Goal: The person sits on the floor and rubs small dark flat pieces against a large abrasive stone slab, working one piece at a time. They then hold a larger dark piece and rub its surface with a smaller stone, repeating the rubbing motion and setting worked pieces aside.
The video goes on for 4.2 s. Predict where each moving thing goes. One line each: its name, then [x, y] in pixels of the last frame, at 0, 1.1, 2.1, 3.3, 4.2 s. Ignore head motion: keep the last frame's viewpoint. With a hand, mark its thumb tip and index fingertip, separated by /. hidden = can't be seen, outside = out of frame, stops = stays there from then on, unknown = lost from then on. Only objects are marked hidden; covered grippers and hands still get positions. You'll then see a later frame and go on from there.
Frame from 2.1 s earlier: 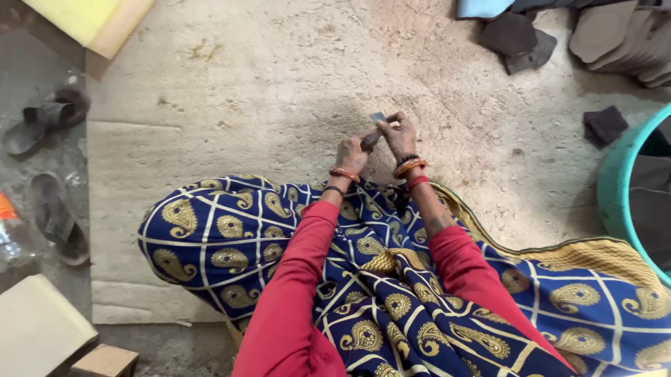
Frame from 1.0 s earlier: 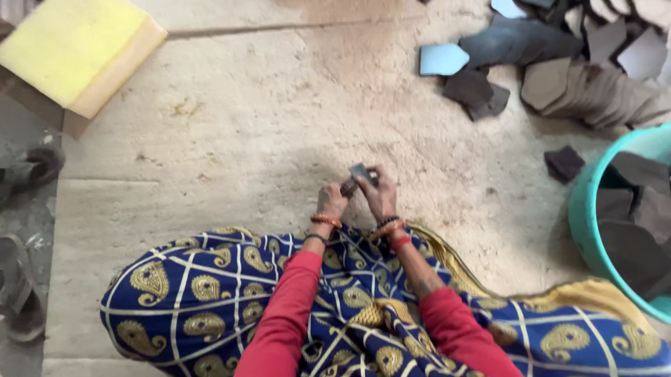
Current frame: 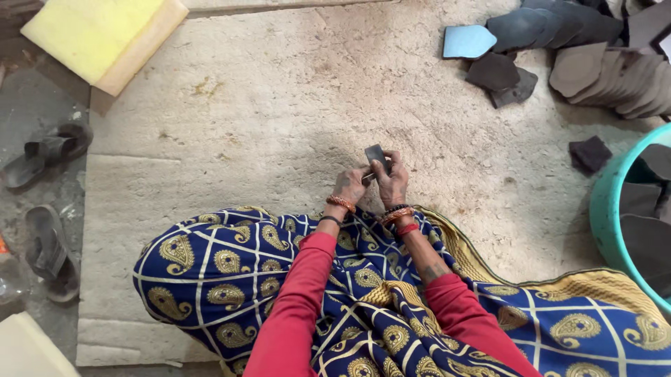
left hand: [371, 175]/[373, 171] [364, 170]/[366, 161] [367, 168]/[366, 159] [374, 162]/[371, 164] [378, 155]/[375, 161]

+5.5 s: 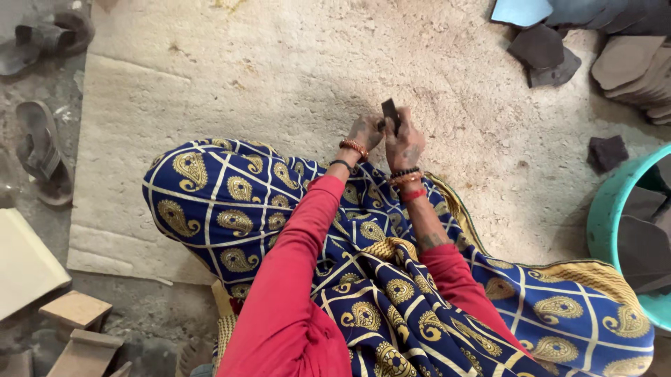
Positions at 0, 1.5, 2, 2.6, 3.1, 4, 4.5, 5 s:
flat metal scraper blade: [391, 113] [399, 126] [395, 139] [395, 129] stops
left hand: [389, 123]/[386, 125] [378, 135]/[396, 121] [384, 136]/[389, 120] [386, 127]/[382, 113] [385, 126]/[387, 110] [385, 130]/[392, 114] [387, 138]/[392, 118] [379, 141]/[394, 125]
right hand: [388, 119]/[398, 115] [398, 121]/[396, 117] [394, 119]/[394, 115] [381, 132]/[382, 119] stops

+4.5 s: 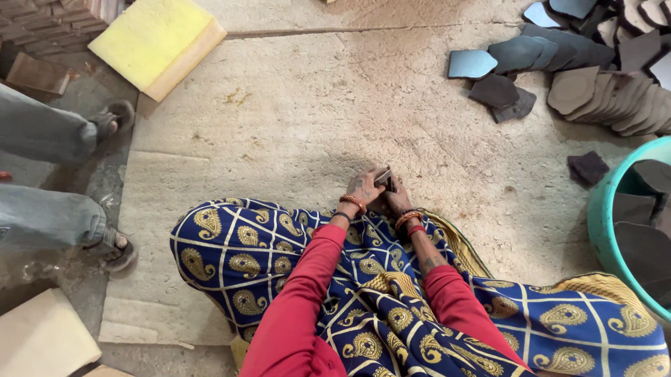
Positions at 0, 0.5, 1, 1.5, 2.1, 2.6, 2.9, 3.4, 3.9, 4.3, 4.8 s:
left hand: [384, 187]/[386, 169] [378, 190]/[389, 175] [377, 191]/[387, 174] [386, 180]/[388, 169] [394, 181]/[394, 164] [386, 183]/[392, 173] [395, 184]/[396, 174] [395, 185]/[394, 181] [393, 184]/[393, 181] [388, 184]/[391, 172] [387, 189]/[388, 174]
right hand: [381, 189]/[380, 172] [379, 185]/[378, 172] [375, 185]/[376, 170] [376, 186]/[374, 168] [388, 179]/[389, 156] [396, 189]/[401, 157] [401, 185]/[395, 156] [392, 193]/[393, 168] [391, 188]/[389, 165] [396, 182]/[390, 155] [388, 183]/[384, 157]

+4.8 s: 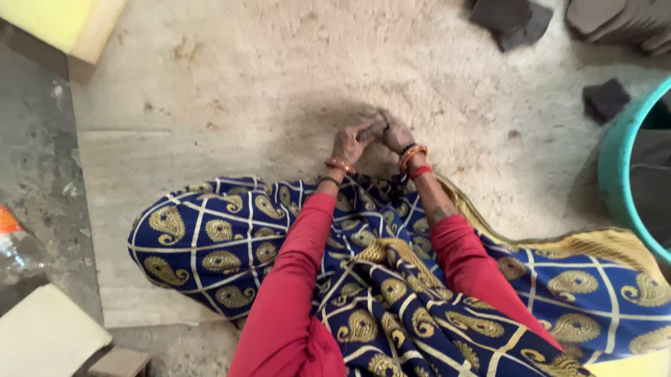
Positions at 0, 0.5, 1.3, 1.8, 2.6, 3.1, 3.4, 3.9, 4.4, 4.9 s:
flat metal scraper blade: [382, 120] [364, 108] [372, 105] [379, 102] [379, 101] [369, 113] [383, 103] [369, 115] [364, 119] [380, 107]
left hand: [378, 134]/[378, 117] [350, 136]/[356, 124] [368, 130]/[374, 110] [365, 131]/[377, 111] [365, 127]/[374, 109] [369, 126]/[372, 112] [368, 127]/[377, 111] [361, 134]/[369, 118] [361, 130]/[368, 114] [355, 133]/[367, 113]

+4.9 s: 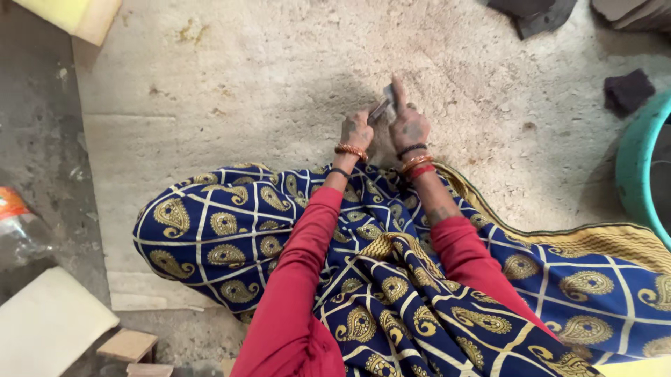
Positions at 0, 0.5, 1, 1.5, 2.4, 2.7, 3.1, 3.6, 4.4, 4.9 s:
flat metal scraper blade: [390, 96] [392, 93] [393, 102] [370, 103] [363, 112] [391, 101] [386, 98] [376, 101] [382, 104] [376, 102]
dark brown petal-shaped tile: [379, 111] [379, 110] [373, 112] [377, 107] [375, 112] [375, 111] [374, 113] [369, 115] [362, 112] [369, 118]
left hand: [363, 123]/[376, 102] [364, 116]/[374, 102] [367, 123]/[365, 115] [371, 110]/[374, 102] [375, 111]/[374, 110] [368, 114]/[372, 107] [376, 115]/[374, 108] [378, 117]/[377, 99] [368, 120]/[363, 107] [375, 118]/[375, 105]
right hand: [397, 116]/[394, 81] [402, 114]/[393, 83] [390, 118]/[388, 85] [380, 118]/[371, 92] [384, 123]/[372, 92] [394, 107]/[383, 81] [398, 114]/[383, 83] [386, 109]/[378, 81] [387, 116]/[384, 79] [379, 111]/[382, 76]

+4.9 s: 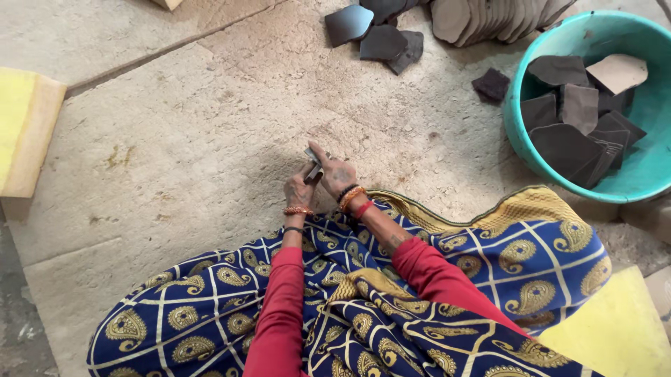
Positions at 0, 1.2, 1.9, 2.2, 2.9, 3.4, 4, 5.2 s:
flat metal scraper blade: [312, 157] [331, 136] [315, 156] [303, 169] [331, 138] [346, 122] [454, 116] [395, 76]
dark brown petal-shaped tile: [313, 172] [322, 156] [311, 172] [308, 175] [303, 162] [313, 142] hidden hidden
dark glossy petal-shaped tile: [383, 43] [383, 43] [383, 43] [383, 43] [383, 43] [383, 43] hidden [371, 86]
left hand: [318, 170]/[315, 159] [327, 160]/[319, 143] [305, 179]/[310, 158] [305, 178]/[308, 165] [291, 158]/[283, 152] [276, 153]/[279, 140] [308, 169]/[312, 164] [318, 181]/[320, 186]
right hand: [318, 163]/[308, 135] [327, 156]/[320, 123] [322, 161]/[309, 138] [313, 176]/[299, 152] [330, 137]/[320, 146] [338, 130]/[341, 136] [452, 92]/[449, 96] [374, 85]/[388, 81]

